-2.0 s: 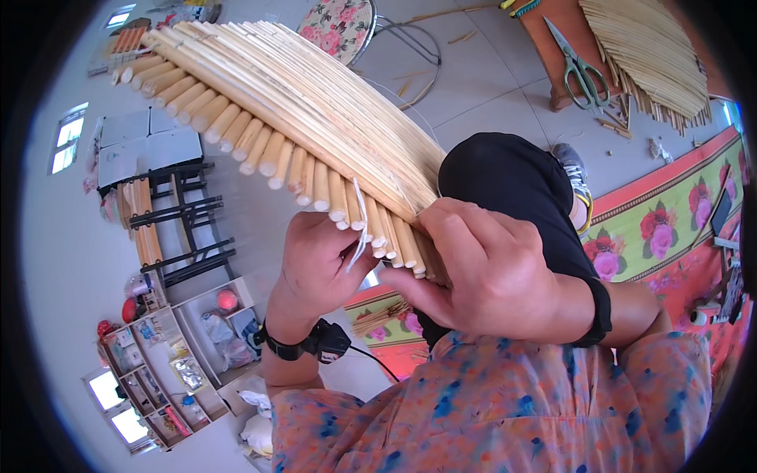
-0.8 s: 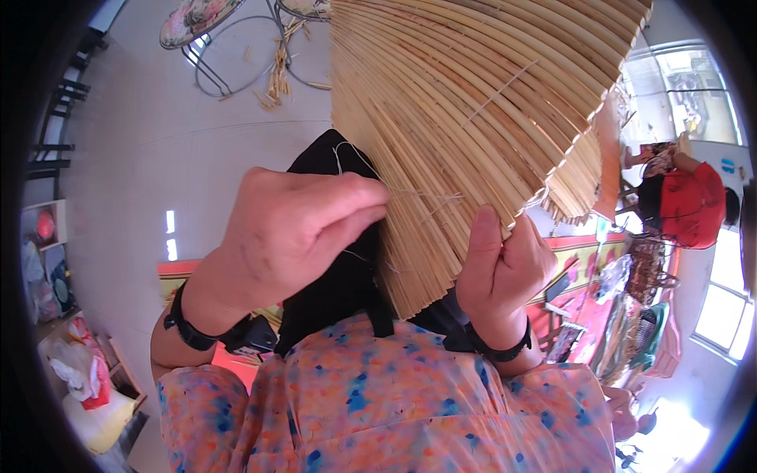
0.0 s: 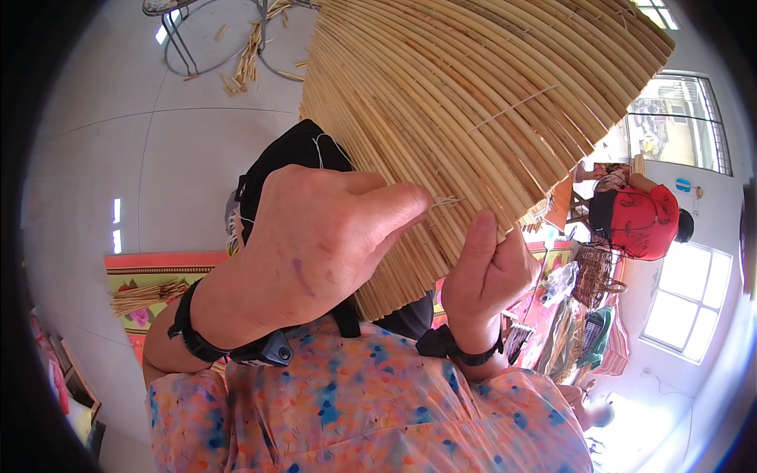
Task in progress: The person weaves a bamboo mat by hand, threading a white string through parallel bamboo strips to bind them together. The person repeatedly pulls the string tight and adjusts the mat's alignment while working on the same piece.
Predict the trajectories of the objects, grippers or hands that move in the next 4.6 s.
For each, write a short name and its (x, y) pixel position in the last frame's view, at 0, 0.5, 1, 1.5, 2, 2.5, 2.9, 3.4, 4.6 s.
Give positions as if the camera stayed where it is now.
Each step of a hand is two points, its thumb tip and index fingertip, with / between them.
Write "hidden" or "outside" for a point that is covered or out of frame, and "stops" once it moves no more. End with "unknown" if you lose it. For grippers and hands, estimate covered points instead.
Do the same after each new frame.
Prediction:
large bamboo strip mat: (455, 118) (459, 118) (457, 118) (457, 119) (457, 120) (459, 115) (444, 110) (437, 53) (428, 64)
white string with needle: (438, 202) (439, 202) (442, 201) (442, 203) (442, 203) (442, 202) (411, 198) (324, 208) hidden
left hand: (396, 216)/(411, 203) (398, 215)/(412, 201) (395, 215)/(410, 202) (393, 215)/(408, 202) (393, 214)/(411, 203) (388, 215)/(396, 204) (385, 204)/(400, 192) (313, 205)/(313, 190) (272, 215)/(273, 177)
right hand: (467, 215)/(472, 197) (468, 215)/(471, 202) (467, 213)/(469, 211) (468, 212)/(471, 206) (468, 212)/(471, 206) (451, 213)/(465, 232) (418, 216)/(444, 200) (382, 262)/(438, 186) (376, 274)/(432, 192)

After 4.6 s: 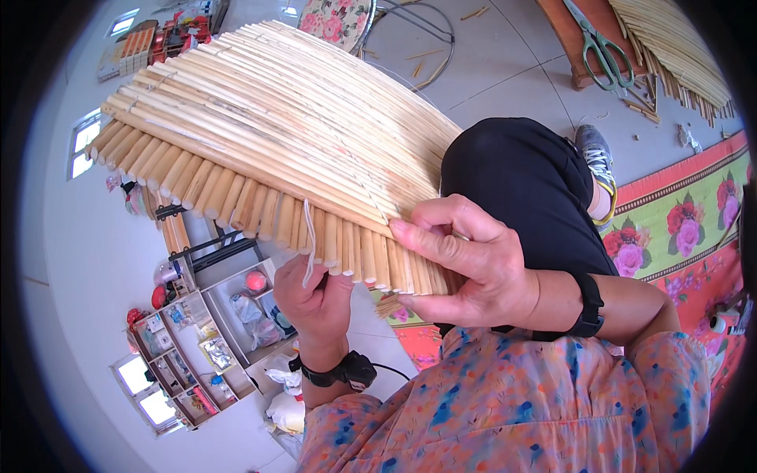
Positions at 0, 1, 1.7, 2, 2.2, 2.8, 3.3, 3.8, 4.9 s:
large bamboo strip mat: (302, 154) (299, 157) (305, 131) (294, 186) (279, 262) (301, 190) (363, 155) (401, 152) (434, 121)
white string with needle: hidden hidden (385, 280) (388, 287) (390, 291) (394, 299) hidden hidden (501, 185)
left hand: (350, 266)/(335, 249) (348, 262)/(340, 249) (212, 227)/(204, 191) (197, 174)/(201, 136) (200, 272)/(176, 244) (316, 271)/(310, 260) (383, 257)/(390, 233) (485, 291)/(517, 280) (490, 197)/(490, 191)
right hand: (409, 295)/(391, 226) (415, 291)/(383, 217) (431, 267)/(401, 206) (405, 276)/(372, 233) (382, 322)/(336, 309) (364, 252)/(344, 252) (458, 151)/(486, 140) (468, 170)/(487, 147) (497, 192)/(523, 149)

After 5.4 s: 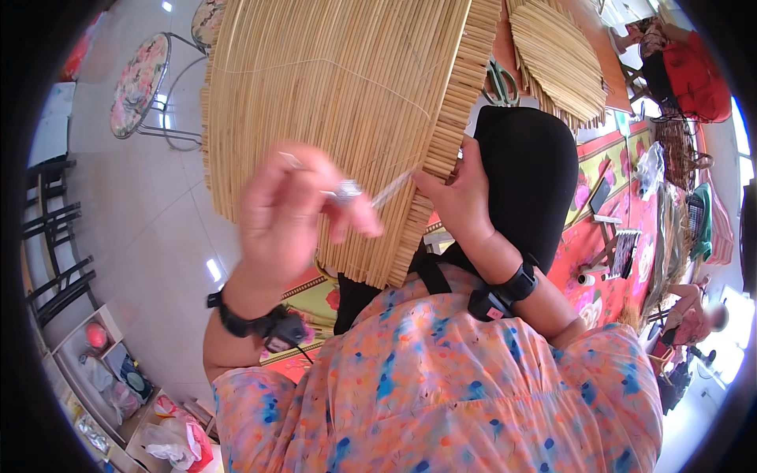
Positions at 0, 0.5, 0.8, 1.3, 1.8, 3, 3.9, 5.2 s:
large bamboo strip mat: (343, 106) (341, 111) (342, 112) (342, 111) (345, 108) (345, 105) (703, 124) (474, 133)
white string with needle: (388, 192) (386, 164) (398, 163) (406, 166) (414, 169) (350, 176) (394, 440) (327, 311)
left hand: (307, 180)/(323, 193) (353, 184)/(358, 168) (382, 169)/(381, 160) (388, 175)/(395, 159) (408, 171)/(407, 182) (297, 154)/(316, 141) outside (244, 243)/(254, 216)
right hand: (414, 170)/(437, 136) (409, 174)/(433, 140) (407, 174)/(434, 137) (409, 176)/(437, 137) (409, 174)/(435, 138) (397, 177)/(410, 140) (679, 245)/(702, 195) (544, 150)/(548, 127)

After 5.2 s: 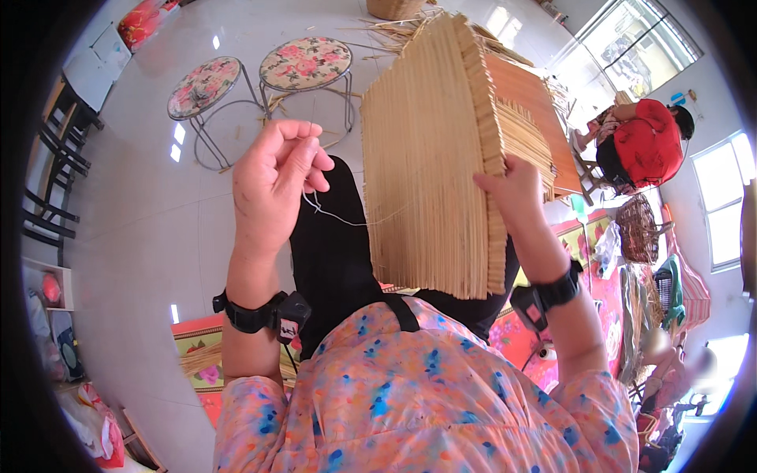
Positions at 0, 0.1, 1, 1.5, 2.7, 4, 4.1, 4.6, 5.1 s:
large bamboo strip mat: (432, 171) (429, 162) (418, 169) (400, 167) (401, 166) (395, 165) stops
white string with needle: (325, 210) (324, 210) (363, 188) (353, 188) (398, 163) stops
left hand: (310, 137)/(318, 133) (308, 138)/(315, 132) (368, 142)/(374, 139) (358, 147)/(364, 143) (383, 171)/(384, 167) (387, 177)/(390, 171) (386, 177)/(389, 171) (386, 177)/(390, 171) (381, 169)/(385, 166)
right hand: (477, 180)/(481, 168) (467, 165)/(470, 156) (441, 176)/(462, 173) (427, 190)/(445, 187) (429, 180)/(439, 182) (427, 181)/(430, 175) (427, 181)/(429, 175) (426, 180)/(429, 175) (417, 180)/(423, 179)

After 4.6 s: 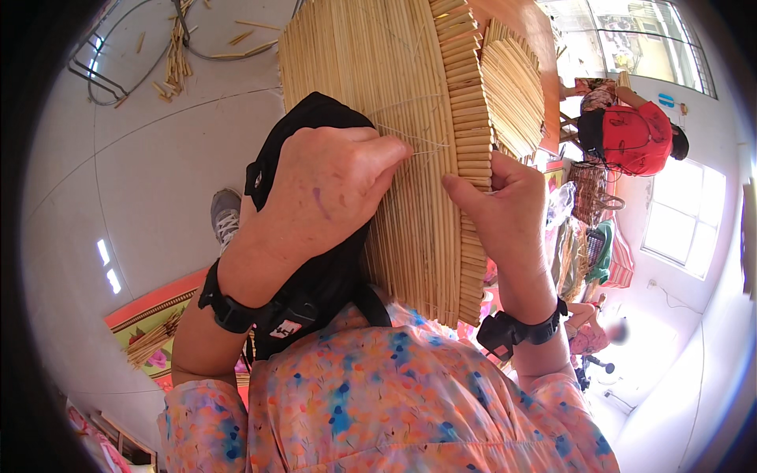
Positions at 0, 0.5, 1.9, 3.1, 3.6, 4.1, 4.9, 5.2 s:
large bamboo strip mat: (396, 130) (399, 126) (359, 115) (346, 107) (348, 110) (352, 110) (371, 141) (385, 135)
white string with needle: (416, 145) (418, 145) (293, 159) (321, 159) (317, 156) (336, 154) (318, 179) (388, 146)
left hand: (386, 162)/(394, 151) (383, 151)/(391, 146) (232, 178)/(254, 163) (275, 183)/(288, 169) (259, 177)/(267, 170) (293, 169)/(303, 154) (267, 98)/(278, 80) (366, 142)/(373, 124)
right hand: (450, 178)/(451, 164) (438, 177)/(441, 167) (368, 226)/(367, 152) (373, 236)/(367, 159) (372, 232)/(367, 156) (368, 234)/(369, 158) (411, 205)/(394, 150) (424, 195)/(406, 145)

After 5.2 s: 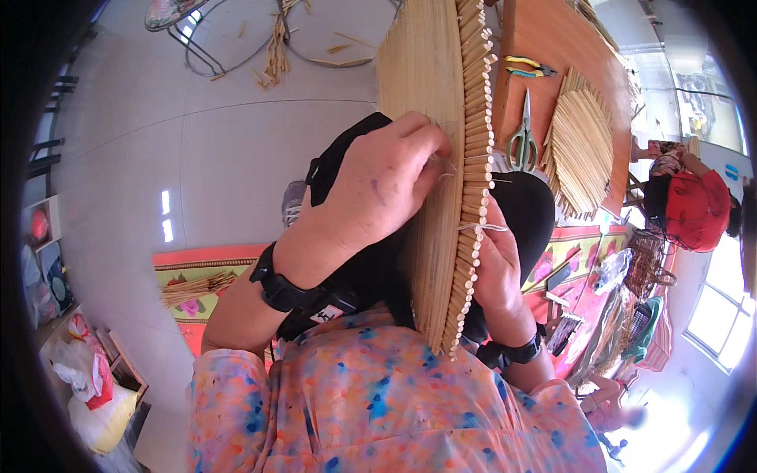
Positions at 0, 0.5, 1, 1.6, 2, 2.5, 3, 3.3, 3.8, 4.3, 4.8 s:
large bamboo strip mat: (447, 166) (431, 168) (449, 136) (444, 136) (437, 131) (444, 144) (450, 144) (453, 145) (432, 174) (426, 154) (374, 174)
white string with needle: (446, 175) (418, 174) (422, 176) (449, 180) (450, 180) (401, 186) (436, 199) (436, 207) (432, 228) (382, 186) hidden
left hand: (429, 168)/(436, 154) (406, 174)/(405, 165) (359, 102)/(367, 145) (431, 110)/(402, 135) (420, 110)/(387, 138) (376, 113)/(402, 77) (448, 167)/(444, 163) (459, 181)/(453, 170) (521, 173)/(509, 160) (454, 88)/(405, 82) (267, 95)/(298, 84)
right hand: (469, 224)/(465, 179) (441, 227)/(441, 177) (437, 227)/(445, 162) (434, 229)/(440, 163) (422, 233)/(431, 168) (421, 222)/(435, 160) (413, 217)/(420, 156) (411, 216)/(420, 159) (404, 215)/(410, 157) (409, 225)/(420, 156) (356, 313)/(366, 212)

